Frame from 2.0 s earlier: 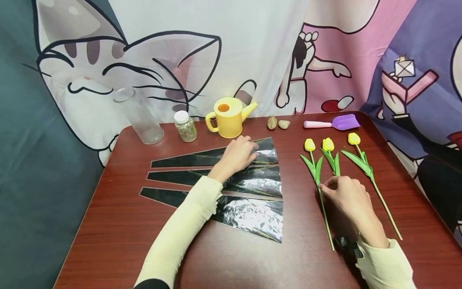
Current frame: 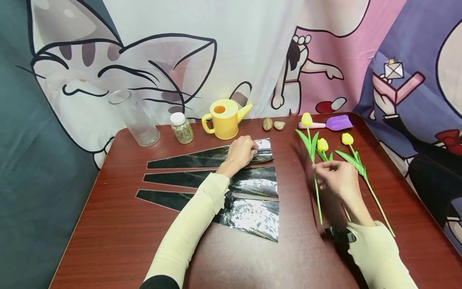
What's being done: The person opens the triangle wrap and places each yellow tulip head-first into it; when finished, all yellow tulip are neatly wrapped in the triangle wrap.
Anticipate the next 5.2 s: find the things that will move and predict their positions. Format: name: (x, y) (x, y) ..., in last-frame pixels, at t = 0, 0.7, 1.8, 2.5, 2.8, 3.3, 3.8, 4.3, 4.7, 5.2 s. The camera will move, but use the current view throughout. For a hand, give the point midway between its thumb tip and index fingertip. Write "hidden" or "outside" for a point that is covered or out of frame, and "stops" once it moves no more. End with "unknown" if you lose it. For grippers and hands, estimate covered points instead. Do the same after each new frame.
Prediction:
yellow tulip with green stem: (314, 164) (329, 140) (281, 146) (273, 143) (272, 143) (271, 144) (271, 145) (264, 151) (258, 155) (256, 154)
right hand: (315, 167) (325, 138) (275, 147) (278, 146) (301, 130) (296, 136) (295, 140) (289, 148) (276, 153) (271, 151)

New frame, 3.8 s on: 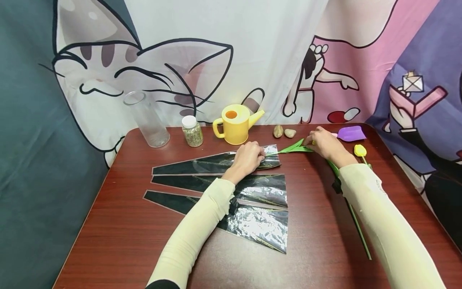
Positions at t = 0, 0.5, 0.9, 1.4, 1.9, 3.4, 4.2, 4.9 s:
yellow tulip with green stem: (282, 152) (275, 158) (269, 162) (267, 161) (266, 161) stops
right hand: (306, 148) (301, 156) (287, 161) (282, 158) (280, 158) (298, 160) (296, 159) (282, 158)

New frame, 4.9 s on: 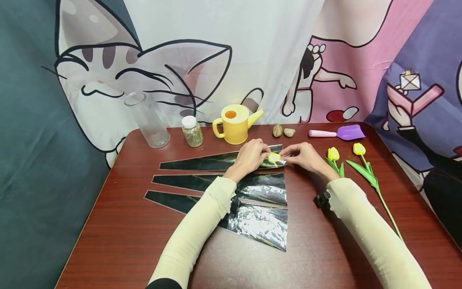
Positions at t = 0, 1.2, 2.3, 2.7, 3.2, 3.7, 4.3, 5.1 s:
yellow tulip with green stem: (263, 161) (239, 159) stops
yellow tulip with green stem: (342, 177) (342, 177) (342, 177) (342, 177) (353, 187) (351, 191) (348, 187) (333, 173)
left hand: (270, 154) (271, 159) (270, 186) stops
right hand: (281, 157) (298, 152) (347, 176) (349, 183) (349, 191) (349, 194) (349, 187) (340, 171)

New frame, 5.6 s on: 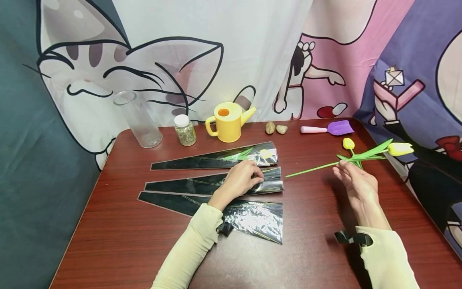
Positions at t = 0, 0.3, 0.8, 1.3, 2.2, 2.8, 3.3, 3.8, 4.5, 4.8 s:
yellow tulip with green stem: (346, 161) (341, 164) (314, 169) (294, 175) (287, 180) (287, 180) (287, 180) (287, 180) (271, 183) (266, 183)
right hand: (342, 163) (336, 166) (307, 171) (287, 178) (289, 182) (315, 180) (311, 179) (312, 179) (295, 182) (288, 181)

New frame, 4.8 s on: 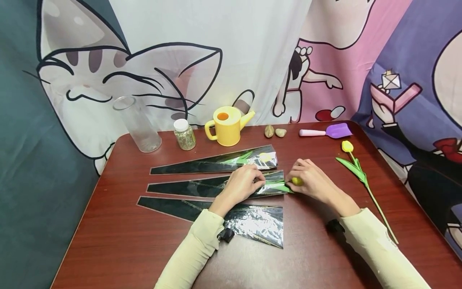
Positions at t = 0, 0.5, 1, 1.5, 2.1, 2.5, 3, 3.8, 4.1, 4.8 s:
yellow tulip with green stem: (266, 186) (264, 186) (264, 187) (264, 186) (265, 186) (264, 186) (259, 188) (251, 187) stops
right hand: (288, 184) (286, 186) (286, 185) (289, 183) (301, 184) (302, 185) (295, 185) (285, 183) (286, 183) (325, 174)

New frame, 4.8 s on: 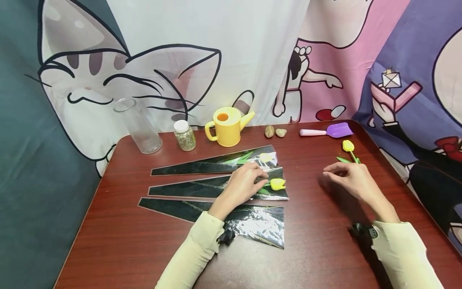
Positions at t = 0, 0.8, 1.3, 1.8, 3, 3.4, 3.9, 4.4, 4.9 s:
yellow tulip with green stem: (369, 186) (369, 186) (369, 186) (371, 188) (362, 179) (357, 180) (358, 189) (342, 197) (315, 209)
left hand: (268, 181) (272, 222) (271, 223) (269, 222) (274, 212) (275, 209) stops
right hand: (326, 174) (377, 185) (372, 188) (373, 190) (362, 184) (356, 187) (353, 194) (335, 202) (309, 212)

